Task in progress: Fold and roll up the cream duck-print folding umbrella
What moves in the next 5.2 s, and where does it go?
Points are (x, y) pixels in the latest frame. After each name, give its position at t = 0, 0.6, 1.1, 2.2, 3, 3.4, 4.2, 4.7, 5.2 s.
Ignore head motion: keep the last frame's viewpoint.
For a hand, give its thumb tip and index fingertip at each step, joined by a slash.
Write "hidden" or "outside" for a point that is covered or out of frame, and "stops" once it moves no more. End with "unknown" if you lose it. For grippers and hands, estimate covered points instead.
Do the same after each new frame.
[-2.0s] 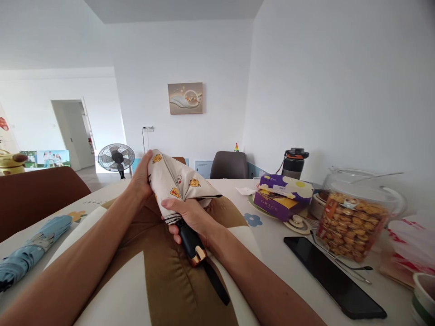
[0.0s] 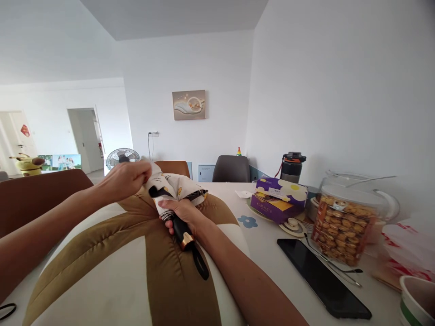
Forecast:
cream duck-print folding umbrella: (170, 195) (165, 198) (165, 198) (169, 196) (177, 188) (183, 187) (177, 187) (174, 188) (169, 198)
left hand: (141, 177)/(143, 180) (134, 207)/(132, 217) (143, 177)/(144, 176) (148, 162)/(145, 174) (162, 168)/(158, 171) (184, 170)/(179, 172) (178, 166)/(177, 169) (174, 168)/(176, 172) (163, 170)/(157, 173)
right hand: (159, 202)/(163, 208) (165, 195)/(165, 206) (159, 206)/(163, 208) (161, 203)/(166, 208) (175, 187)/(177, 196) (179, 186)/(177, 196) (169, 190)/(168, 209) (165, 193)/(167, 207) (152, 208)/(160, 214)

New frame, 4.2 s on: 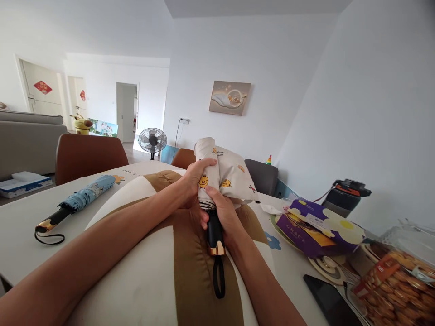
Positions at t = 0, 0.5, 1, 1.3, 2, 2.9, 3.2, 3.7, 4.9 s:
cream duck-print folding umbrella: (213, 184) (209, 184) (199, 192) (197, 189) (202, 191) (203, 188) (207, 189) (214, 186) (210, 185)
left hand: (218, 162)/(215, 165) (213, 163)/(212, 167) (197, 161)/(190, 162) (190, 160)/(186, 157) (199, 162)/(192, 160) (256, 184)/(237, 188) (252, 145)/(229, 156) (225, 161)/(213, 160) (204, 164)/(206, 164)
right hand: (206, 186)/(200, 205) (201, 187)/(199, 202) (184, 198)/(189, 205) (187, 194)/(188, 207) (191, 194)/(193, 198) (191, 201)/(192, 202) (194, 194)/(197, 198) (201, 190)/(204, 193) (199, 192)/(203, 196)

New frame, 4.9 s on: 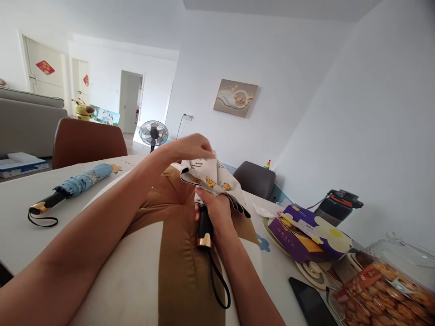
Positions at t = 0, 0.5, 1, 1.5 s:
left hand: (203, 161)/(205, 161) (220, 172)/(219, 174) (214, 185)/(212, 182) (201, 189)/(209, 189)
right hand: (196, 188)/(200, 192) (197, 190)/(200, 194) (196, 190)/(199, 193) (210, 180)/(204, 187)

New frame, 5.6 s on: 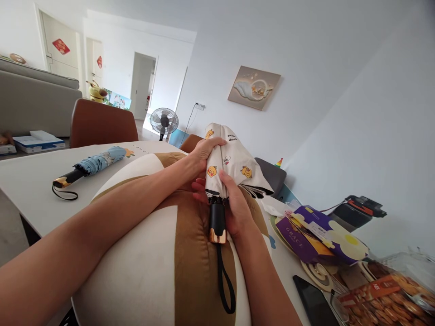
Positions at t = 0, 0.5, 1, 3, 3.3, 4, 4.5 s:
cream duck-print folding umbrella: (222, 172) (219, 178) (222, 190) (226, 176) (233, 177) (220, 173) (218, 172)
left hand: (228, 143)/(225, 144) (217, 146)/(216, 135) unknown
right hand: (218, 170)/(207, 172) (209, 177)/(207, 186) (208, 180)/(211, 187) (220, 178)/(219, 176) (226, 179)/(222, 182) (217, 174)/(209, 172) (215, 174)/(214, 173)

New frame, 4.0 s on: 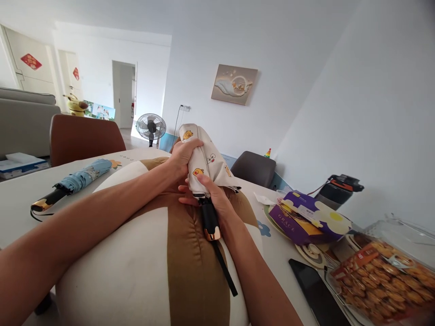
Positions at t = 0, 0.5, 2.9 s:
cream duck-print folding umbrella: (203, 172) (202, 171) (202, 183)
right hand: (198, 173)/(192, 173) (196, 174)/(197, 173) (210, 162)/(198, 170)

